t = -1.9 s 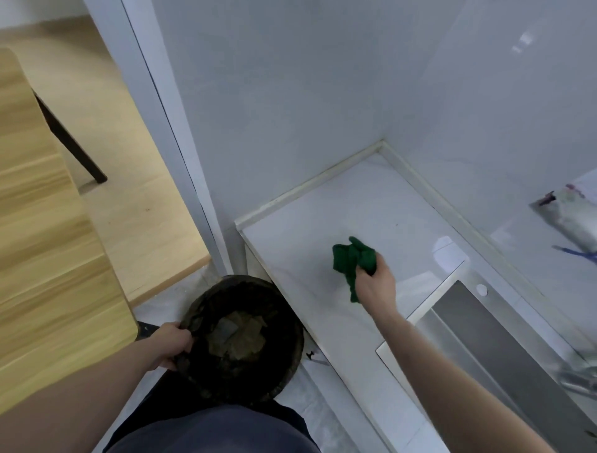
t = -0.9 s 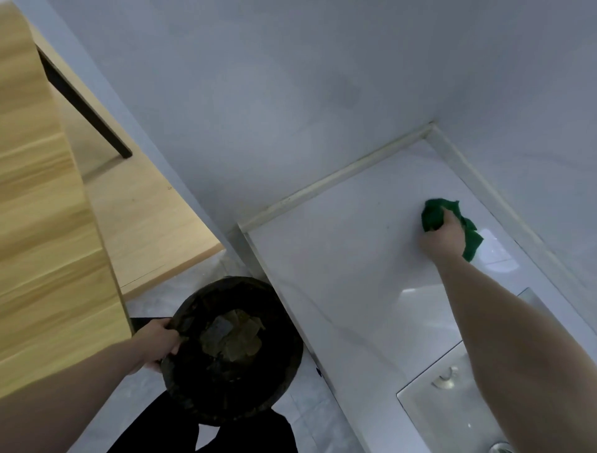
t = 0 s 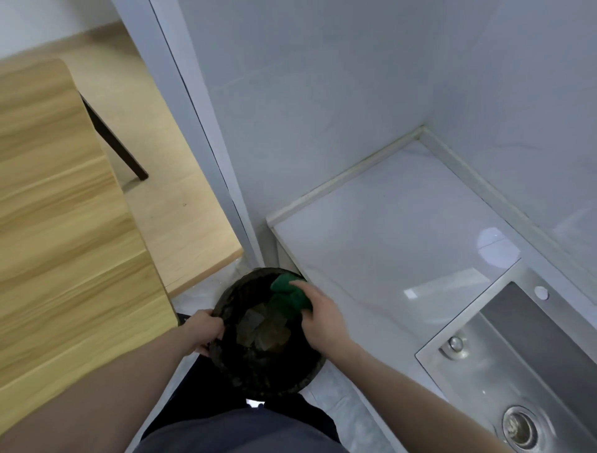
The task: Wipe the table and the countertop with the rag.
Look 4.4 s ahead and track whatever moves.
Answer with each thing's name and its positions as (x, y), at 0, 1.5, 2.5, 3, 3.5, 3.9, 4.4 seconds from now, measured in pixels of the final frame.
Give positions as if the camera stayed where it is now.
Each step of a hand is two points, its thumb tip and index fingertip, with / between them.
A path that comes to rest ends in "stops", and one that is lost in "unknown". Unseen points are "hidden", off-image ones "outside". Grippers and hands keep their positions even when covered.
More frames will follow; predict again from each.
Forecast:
green rag: (289, 294) (283, 315) (307, 282) (391, 218) (414, 192) (383, 203) (278, 315)
right hand: (307, 308)/(292, 281) (296, 318)/(288, 301) (302, 305)/(291, 286) (401, 229)/(401, 209) (410, 195)/(417, 182) (371, 217)/(367, 203) (291, 317)/(279, 301)

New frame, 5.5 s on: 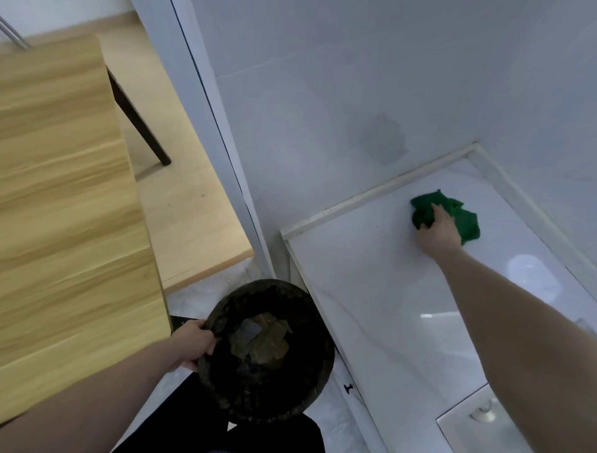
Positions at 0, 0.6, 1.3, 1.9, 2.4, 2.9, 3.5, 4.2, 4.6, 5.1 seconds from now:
green rag: (445, 214) (282, 346) (478, 250) (380, 253) (327, 238) (328, 345) (409, 372) outside outside outside
trash bin with black liner: (266, 351) (261, 359) (264, 357) (266, 360) (268, 361) (270, 374) (274, 385) outside outside outside
left hand: (202, 350)/(217, 338) (200, 360)/(214, 348) (198, 358)/(211, 348) (201, 363)/(215, 353) (202, 365)/(219, 350) (204, 380)/(217, 367) (209, 392)/(224, 376) (239, 420)/(248, 421) outside outside
right hand: (422, 228)/(434, 208) (301, 344)/(286, 322) (496, 258)/(492, 240) (370, 277)/(369, 250) (320, 263)/(310, 239) (353, 359)/(332, 329) (376, 386)/(387, 362) outside outside outside

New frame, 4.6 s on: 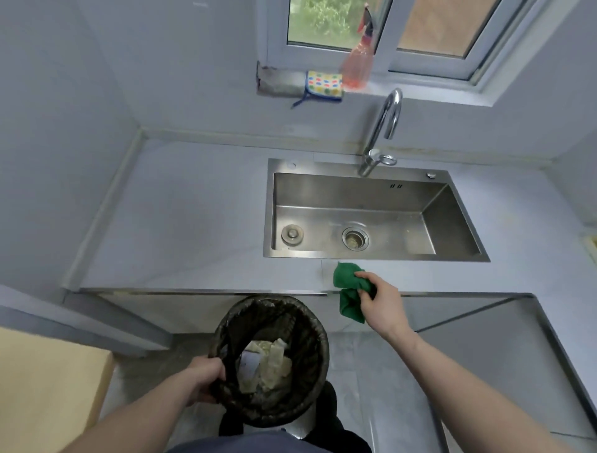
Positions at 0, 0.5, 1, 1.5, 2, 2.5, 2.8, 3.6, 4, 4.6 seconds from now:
green rag: (351, 288) (384, 261) (343, 296) (443, 288) (525, 266) (503, 265) (463, 299) (551, 240) (518, 234) (497, 299)
trash bin with black liner: (269, 361) (315, 353) (336, 353) (361, 354) (405, 349) (448, 347) (458, 348) (490, 346) (488, 345) (497, 343)
left hand: (216, 384)/(224, 377) (277, 391)/(279, 385) (297, 387)/(301, 379) (317, 375)/(322, 370) (375, 377)/(374, 374) (426, 379)/(422, 372) (435, 377)/(432, 371) (460, 364)/(459, 358) (459, 362)/(455, 356) (469, 363)/(473, 358)
right hand: (363, 293)/(355, 276) (378, 272)/(379, 257) (363, 311)/(339, 298) (462, 298)/(448, 278) (544, 277)/(532, 258) (505, 282)/(492, 266) (477, 310)/(459, 301) (568, 246)/(556, 232) (513, 251)/(504, 235) (516, 315)/(496, 304)

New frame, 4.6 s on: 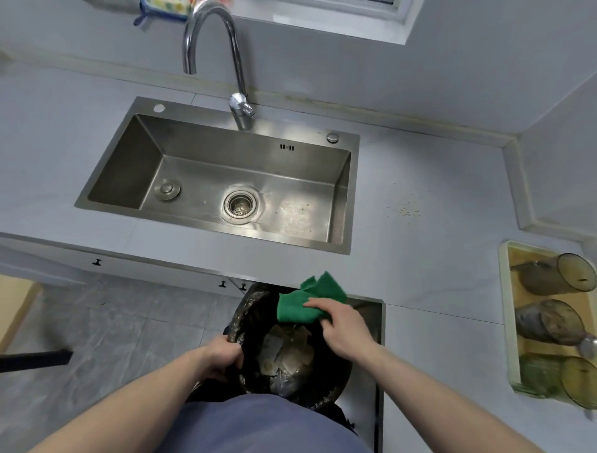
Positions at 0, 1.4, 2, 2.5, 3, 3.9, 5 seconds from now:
green rag: (310, 299) (311, 309) (388, 263) (281, 298) (388, 258) (380, 259) (394, 209)
left hand: (234, 363)/(242, 360) (233, 369)/(241, 362) (234, 363)/(242, 356) (233, 365)/(242, 363) (231, 368)/(239, 359) (234, 368)/(242, 364) (243, 347)/(253, 334)
right hand: (323, 322)/(304, 305) (332, 314)/(315, 298) (377, 286)/(379, 266) (303, 296)/(286, 285) (387, 277)/(387, 256) (391, 257)/(385, 240) (389, 231)/(386, 212)

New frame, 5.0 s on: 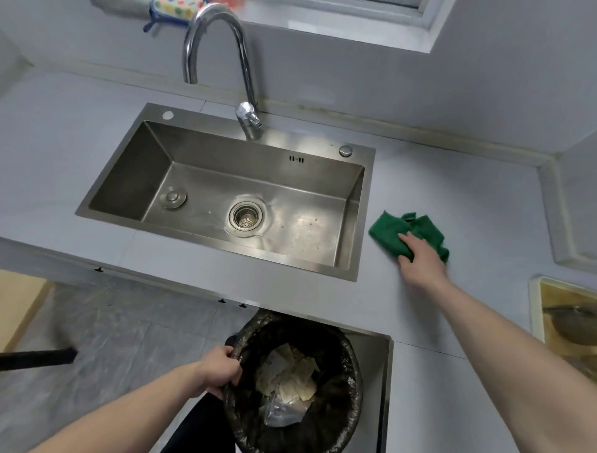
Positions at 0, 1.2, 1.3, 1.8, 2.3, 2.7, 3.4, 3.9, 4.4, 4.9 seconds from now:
green rag: (409, 234) (406, 257) (399, 245) (359, 271) (312, 339) (398, 230) (385, 214) (320, 319) (384, 287) (384, 285)
trash bin with black liner: (293, 385) (303, 393) (302, 394) (294, 392) (298, 393) (296, 393) (288, 386) stops
left hand: (231, 382)/(245, 366) (239, 393)/(248, 382) (239, 392)/(248, 380) (232, 384)/(243, 372) (235, 389)/(245, 382) (233, 387)/(243, 378) (228, 375)/(242, 362) (230, 386)/(240, 378) (228, 389)/(240, 381) (227, 385)/(237, 376)
right hand: (402, 258)/(400, 236) (418, 261)/(411, 245) (413, 253)/(405, 236) (358, 296)/(350, 277) (332, 341)/(321, 326) (413, 237)/(404, 221) (382, 236)/(378, 219) (335, 336)/(323, 323) (401, 288)/(393, 270) (387, 314)/(375, 303)

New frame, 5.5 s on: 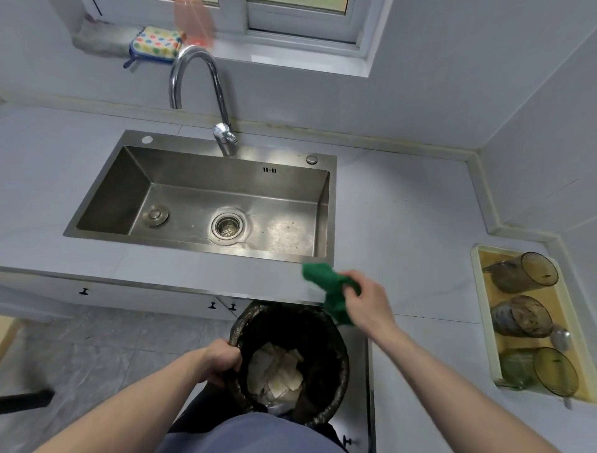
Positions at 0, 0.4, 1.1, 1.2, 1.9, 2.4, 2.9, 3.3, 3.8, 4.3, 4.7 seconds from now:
green rag: (333, 289) (401, 274) (312, 309) (344, 285) (297, 328) (325, 309) (386, 248) (417, 190) (399, 187) (361, 208) (357, 221)
trash bin with black liner: (287, 366) (285, 367) (285, 367) (285, 367) (277, 371) (259, 377) (274, 361) (287, 355) (286, 352) (293, 358) (297, 369)
left hand: (232, 369)/(240, 364) (230, 371)/(237, 366) (228, 370)/(237, 364) (228, 371)/(236, 364) (221, 370)/(226, 367) (206, 356)/(217, 352) (220, 340)/(232, 333) (230, 350)/(246, 340) (230, 357)/(245, 342) (234, 360)/(246, 350) (238, 364)/(248, 355)
right hand: (347, 289)/(335, 276) (406, 295)/(399, 282) (328, 308)/(318, 299) (359, 286)/(351, 274) (316, 339)/(305, 330) (342, 317)/(333, 303) (405, 255)/(396, 243) (434, 200)/(426, 193) (391, 195)/(392, 190) (364, 227)/(355, 215) (358, 241)/(349, 228)

